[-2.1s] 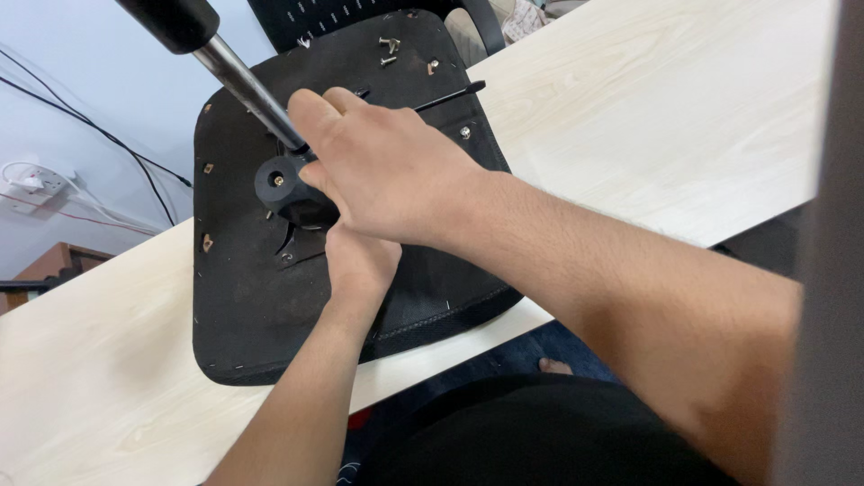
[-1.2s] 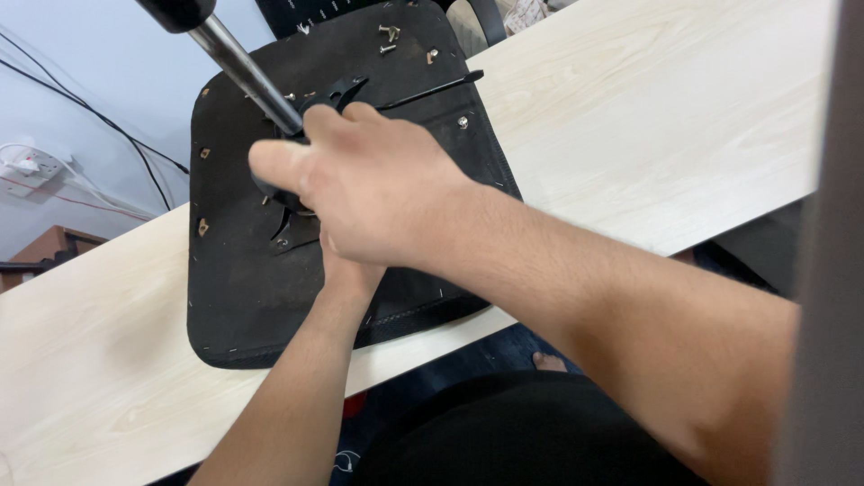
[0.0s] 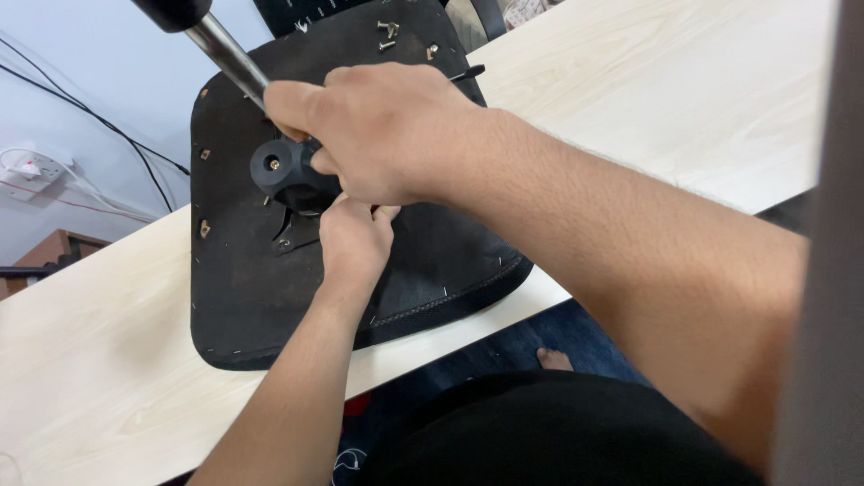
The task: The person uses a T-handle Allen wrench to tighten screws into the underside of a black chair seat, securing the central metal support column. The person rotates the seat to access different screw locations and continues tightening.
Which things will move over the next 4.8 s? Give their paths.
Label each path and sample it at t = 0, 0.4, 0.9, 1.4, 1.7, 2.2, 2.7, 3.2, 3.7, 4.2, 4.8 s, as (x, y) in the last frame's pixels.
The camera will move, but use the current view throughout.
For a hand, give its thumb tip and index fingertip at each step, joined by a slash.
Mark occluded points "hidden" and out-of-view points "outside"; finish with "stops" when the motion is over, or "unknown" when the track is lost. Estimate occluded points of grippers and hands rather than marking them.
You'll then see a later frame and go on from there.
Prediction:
black-handled screwdriver: hidden hidden hidden (302, 112) (311, 109) (324, 98) (311, 113) (302, 116) (317, 113) (329, 115) (333, 123)
left hand: (395, 201)/(383, 202) (386, 189)/(369, 186) (394, 184)/(377, 174) (384, 175)/(365, 161) (395, 175)/(379, 171) (388, 184)/(380, 188) (394, 170)/(381, 163) (377, 144)/(361, 127) (368, 139)/(344, 114) (367, 139)/(336, 116) (354, 113)/(317, 104)
right hand: (327, 169)/(314, 127) (302, 154)/(314, 108) (301, 149)/(300, 98) (323, 139)/(303, 86) (292, 136)/(291, 81) (297, 118)/(295, 83) (291, 133)/(278, 76) (321, 116)/(278, 82) (335, 112)/(291, 80) (299, 147)/(294, 101) (299, 146)/(295, 105)

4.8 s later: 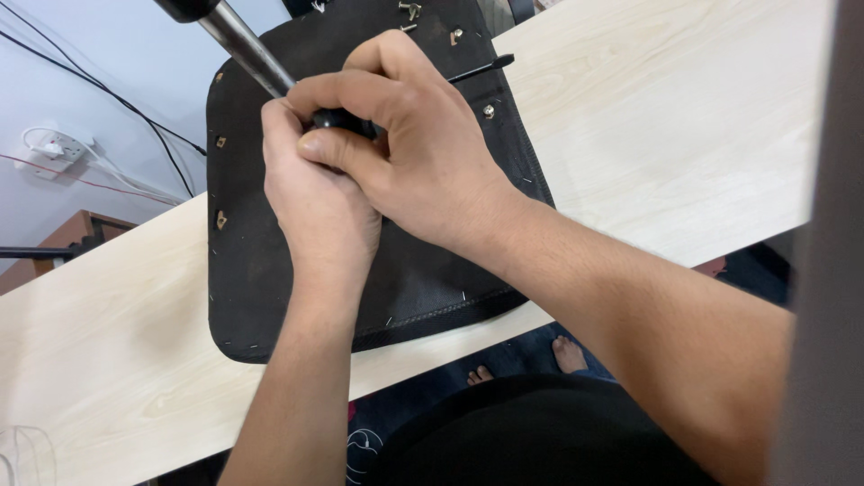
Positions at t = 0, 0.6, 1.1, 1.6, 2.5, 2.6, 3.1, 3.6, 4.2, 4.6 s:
black-handled screwdriver: (340, 124) (332, 127) (332, 134) (333, 136) (317, 122) (330, 118) (340, 126) (339, 132) (342, 133) (331, 120)
left hand: (362, 113)/(326, 104) (359, 133)/(336, 135) (349, 142)/(334, 161) (366, 153)/(341, 160) (371, 154)/(355, 149) (379, 157)/(373, 148) (377, 163)/(364, 158) (380, 154)/(368, 153) (373, 146)/(361, 149) (376, 153)/(364, 151)
right hand: (306, 147)/(302, 107) (306, 152)/(298, 96) (311, 157)/(300, 108) (308, 151)/(292, 103) (341, 134)/(310, 94) (317, 146)/(320, 97) (323, 146)/(317, 102) (325, 148)/(302, 97) (331, 146)/(306, 110) (354, 133)/(319, 95)

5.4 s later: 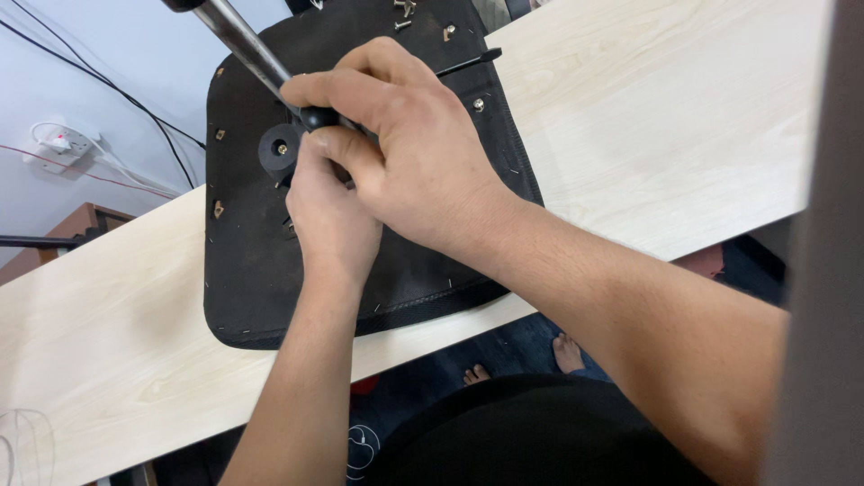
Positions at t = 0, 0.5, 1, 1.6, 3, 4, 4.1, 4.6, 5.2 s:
black-handled screwdriver: (328, 120) (333, 124) (328, 122) (332, 123) (322, 95) (324, 109) stops
left hand: (377, 146)/(356, 146) (368, 152)/(358, 157) (372, 146)/(350, 151) (371, 139)/(349, 145) (372, 148)/(348, 132) (381, 146)/(370, 134) (374, 146)/(358, 137) (381, 137)/(368, 137) (384, 141)/(369, 128)
right hand: (331, 134)/(297, 95) (323, 140)/(306, 102) (324, 134)/(295, 87) (316, 132)/(298, 98) (296, 112)/(273, 58) (341, 122)/(299, 88) (340, 127)/(302, 90) (346, 128)/(305, 92) (345, 121)/(299, 95)

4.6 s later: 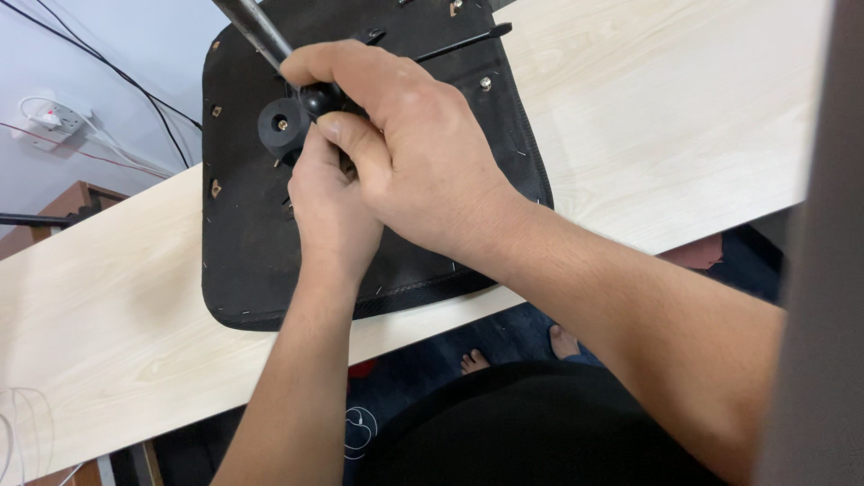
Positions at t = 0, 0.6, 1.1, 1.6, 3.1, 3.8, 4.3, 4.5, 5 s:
black-handled screwdriver: (328, 101) (324, 106) (332, 105) (342, 105) (334, 94) (348, 87) (341, 82) (337, 93) (343, 100)
left hand: (382, 130)/(369, 129) (384, 134)/(370, 120) (377, 146)/(366, 122) (368, 147)/(358, 129) (375, 136)/(371, 128) (372, 143)/(366, 127) (379, 147)/(374, 133) (370, 147)/(362, 129) (384, 133)/(362, 124)
right hand: (346, 120)/(305, 82) (346, 113)/(299, 85) (349, 101)/(299, 88) (328, 119)/(303, 91) (348, 97)/(292, 66) (363, 99)/(326, 64) (354, 98)/(313, 52) (326, 112)/(300, 72) (320, 114)/(300, 55)

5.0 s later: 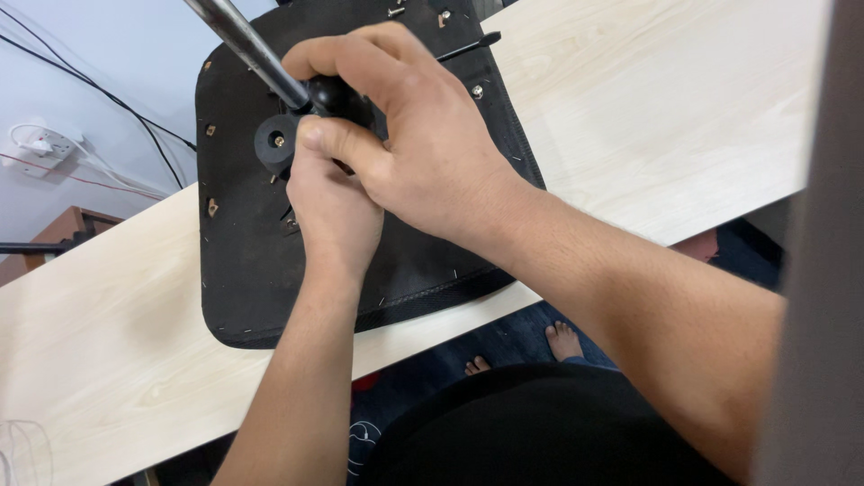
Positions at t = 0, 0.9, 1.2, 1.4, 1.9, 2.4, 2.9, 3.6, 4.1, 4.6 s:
black-handled screwdriver: (340, 100) (330, 82) (339, 97) (330, 84) (330, 74) (340, 70) (329, 88) (292, 99) (322, 79) (326, 83)
left hand: (380, 135)/(358, 127) (382, 131)/(378, 124) (394, 135)/(386, 116) (386, 136)/(384, 126) (380, 144)/(371, 120) (370, 150)/(365, 120) (387, 144)/(375, 122) (386, 148)/(366, 144) (378, 139)/(372, 132) (383, 133)/(368, 118)
right hand: (318, 115)/(297, 57) (324, 95)/(297, 48) (299, 120)/(306, 96) (310, 94)/(288, 61) (319, 88)/(297, 66) (331, 84)/(306, 52) (316, 102)/(301, 73) (305, 103)/(279, 76) (333, 90)/(302, 64) (335, 87)/(305, 61)

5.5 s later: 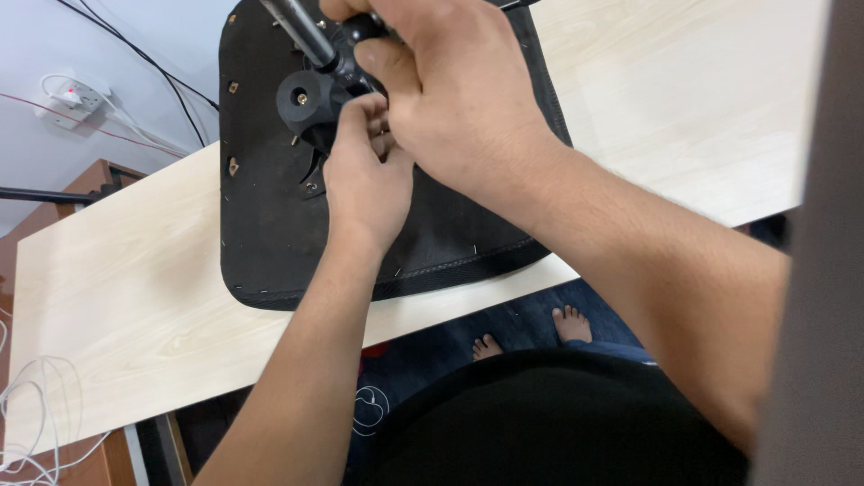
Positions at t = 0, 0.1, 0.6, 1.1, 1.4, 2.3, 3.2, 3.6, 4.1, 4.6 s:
black chair seat with metal column: (378, 117) (378, 117) (378, 117) (378, 117) (378, 117) (353, 123) (346, 97) (338, 107) (315, 120) (315, 120)
black-handled screwdriver: (367, 32) (382, 22) (427, 68) (506, 108) (511, 118) (526, 91) (476, 141) (410, 214) (395, 180) (409, 105)
small silver screw: hidden (405, 144) (402, 154) (364, 154) (293, 159) (269, 164) stops
left hand: (401, 138)/(385, 100) (420, 165)/(403, 125) (401, 160)/(389, 150) (357, 145)/(347, 146) (302, 144)/(287, 147) (332, 173)/(270, 155) (312, 190)/(265, 165) (263, 203)/(223, 194) (333, 188)/(341, 172) (412, 158)/(413, 142)
right hand: (381, 43)/(349, 29) (397, 47)/(376, 24) (402, 72)/(427, 70) (547, 59)/(545, 64) (573, 68)/(580, 63) (591, 76)/(608, 67) (493, 178)/(512, 141) (442, 273)/(455, 238) (416, 206)/(424, 173) (411, 77)/(428, 84)

